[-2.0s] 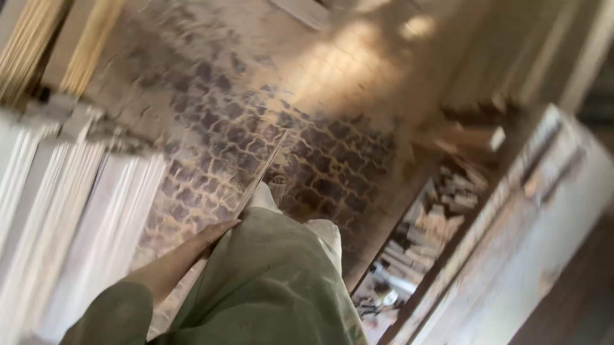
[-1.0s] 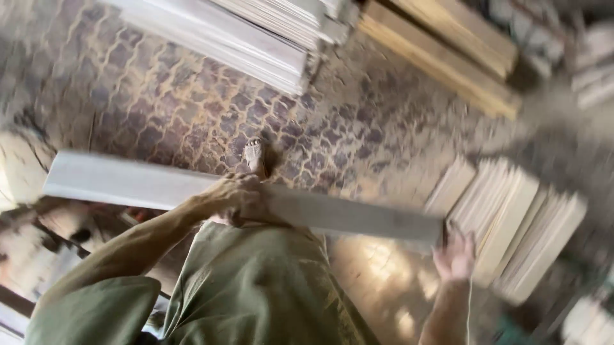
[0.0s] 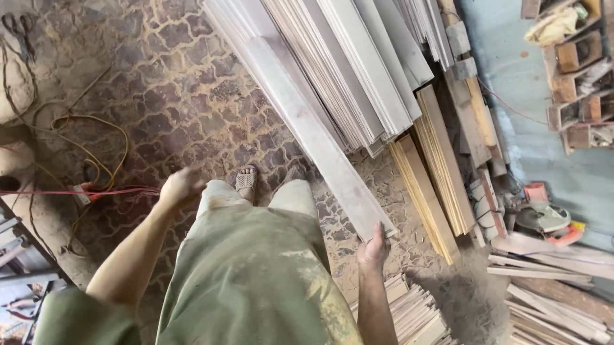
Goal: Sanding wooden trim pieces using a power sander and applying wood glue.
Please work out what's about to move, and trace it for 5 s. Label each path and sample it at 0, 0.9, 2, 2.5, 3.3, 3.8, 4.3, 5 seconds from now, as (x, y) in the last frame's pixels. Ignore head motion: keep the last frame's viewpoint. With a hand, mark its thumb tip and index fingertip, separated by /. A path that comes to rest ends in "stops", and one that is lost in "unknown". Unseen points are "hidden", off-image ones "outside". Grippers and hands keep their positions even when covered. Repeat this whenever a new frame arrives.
pale wooden trim plank: (315, 137) (302, 80) (212, 39) hidden hidden hidden hidden hidden
left hand: (208, 186)/(197, 178) (221, 193)/(210, 199) (165, 185)/(162, 190) (160, 195)/(163, 200) (64, 191)/(84, 192) (110, 207)/(130, 214) (105, 231)/(119, 232) (200, 249)/(213, 246)
right hand: (380, 217)/(374, 220) (352, 152)/(349, 156) (248, 83)/(256, 86) (155, 85)/(164, 78) outside outside outside outside

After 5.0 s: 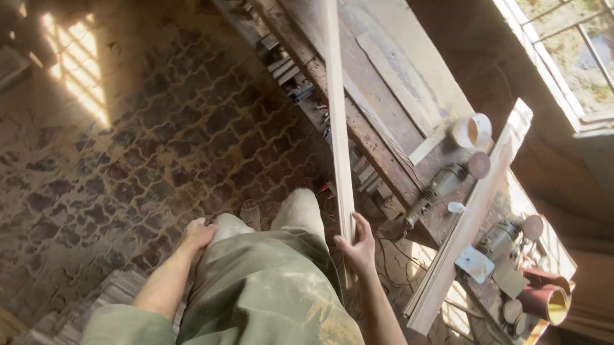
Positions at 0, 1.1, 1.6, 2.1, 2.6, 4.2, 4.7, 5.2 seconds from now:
pale wooden trim plank: (338, 125) (320, 43) (301, 25) (308, 38) (307, 45) stops
power sander with yellow-rimmed disc: (441, 187) (441, 187) (441, 187) (441, 187) (441, 187) (380, 145) (309, 94) (355, 38)
left hand: (213, 225)/(205, 220) (280, 61)/(270, 61) (285, 4)/outside (291, 1)/outside (296, 23)/(287, 5) outside unknown
right hand: (332, 240)/(352, 214) (326, 96)/(331, 79) (350, 86)/(352, 95) (331, 49)/(328, 53) (317, 117)/(313, 121) (370, 150)/(367, 152) (294, 91)/(303, 108) (337, 37)/(349, 51)

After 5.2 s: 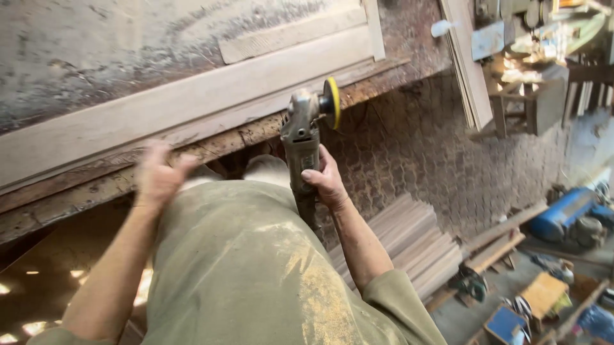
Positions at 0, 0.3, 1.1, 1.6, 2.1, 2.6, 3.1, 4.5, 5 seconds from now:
power sander with yellow-rimmed disc: (303, 149) (276, 87) (290, 100) (317, 97) (340, 86) (305, 118) (226, 76) (289, 88) hidden
small white glue bottle: (440, 28) (440, 28) (440, 28) (440, 28) (440, 28) (440, 28) (440, 28) (410, 44) (368, 79)
left hand: (189, 158)/(174, 150) (292, 184)/(283, 179) (316, 164)/(294, 162) (326, 146)/(324, 165) (351, 147)/(336, 148) (302, 118)/(287, 89) (233, 86)/(205, 50) (397, 81)/(385, 69) (379, 80)/(367, 72)
right hand: (298, 173)/(301, 145) (278, 151)/(258, 102) (299, 114)/(294, 97) (326, 108)/(316, 96) (361, 105)/(351, 82) (324, 142)/(315, 108) (317, 135)/(309, 124) (407, 49)/(410, 33) outside

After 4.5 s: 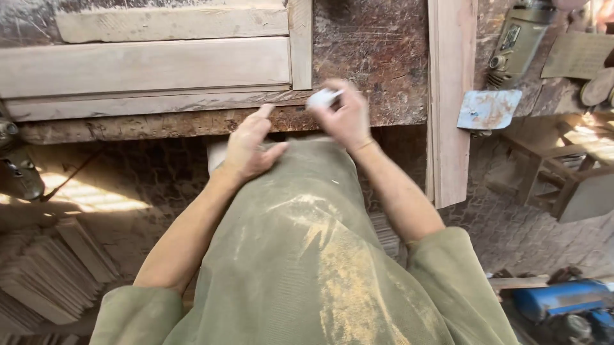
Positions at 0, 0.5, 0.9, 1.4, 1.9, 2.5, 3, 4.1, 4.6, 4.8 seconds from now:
small white glue bottle: (323, 100) (234, 129) (223, 137) (221, 133) (228, 126) (266, 104) (270, 101) (260, 103) (238, 108) (248, 106)
left hand: (282, 144)/(270, 123) (252, 136)/(238, 121) (242, 140)/(226, 129) (236, 140)/(222, 123) (242, 132)/(228, 116) (278, 108)/(266, 107) (282, 106)/(269, 106) (273, 108)/(261, 111) (253, 110)/(243, 115) (262, 109)/(251, 112)
right hand: (315, 104)/(326, 85) outside unknown

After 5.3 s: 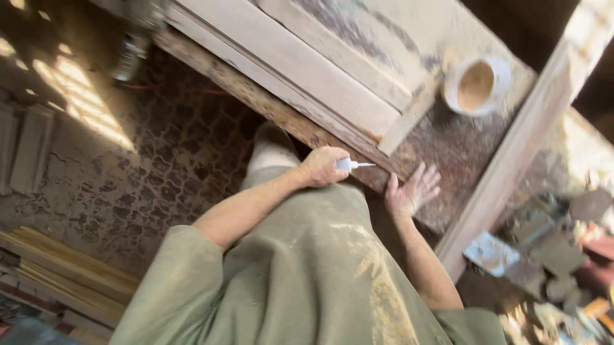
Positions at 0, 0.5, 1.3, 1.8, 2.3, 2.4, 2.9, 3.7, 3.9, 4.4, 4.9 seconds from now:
power sander with yellow-rimmed disc: (142, 29) (142, 29) (142, 29) (142, 29) (142, 29) (142, 29) outside (222, 76) (241, 85) (271, 94) (350, 144)
small white glue bottle: (344, 165) (279, 121) (343, 170) (426, 191) stops
left hand: (347, 174)/(350, 159) (293, 131)/(294, 117) (242, 121)/(242, 106) (190, 137)/(174, 127) (200, 88)/(184, 81) (189, 51)/(168, 31) (165, 2)/outside (162, 103)/(170, 94) (176, 120)/(169, 100) (235, 147)/(224, 149) (303, 172)/(290, 180)
right hand: (390, 176)/(423, 164) (304, 153)/(319, 138) (336, 167)/(353, 167) (417, 186)/(433, 190) (411, 194)/(436, 205) (404, 206)/(419, 219) (282, 179)/(291, 178) (186, 59)/(204, 52) (218, 67)/(229, 67) (253, 95)/(268, 90) (338, 137)/(346, 134)

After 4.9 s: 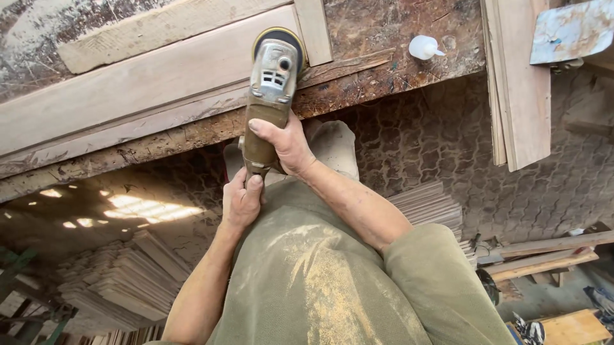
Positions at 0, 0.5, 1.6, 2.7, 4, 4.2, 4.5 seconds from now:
power sander with yellow-rimmed disc: (269, 105) (298, 92) (217, 118) (255, 82) outside outside outside
left hand: (260, 175)/(262, 187) (280, 162)/(283, 179) (242, 184)/(253, 193) (280, 149)/(276, 159) (105, 191)/(126, 200) (27, 218)/(69, 226) (48, 218)/(81, 234)
right hand: (237, 126)/(251, 105) (259, 116)/(272, 95) (203, 151)/(216, 123) (256, 106)/(269, 91) (64, 166)/(77, 143) outside (2, 200)/(24, 173)

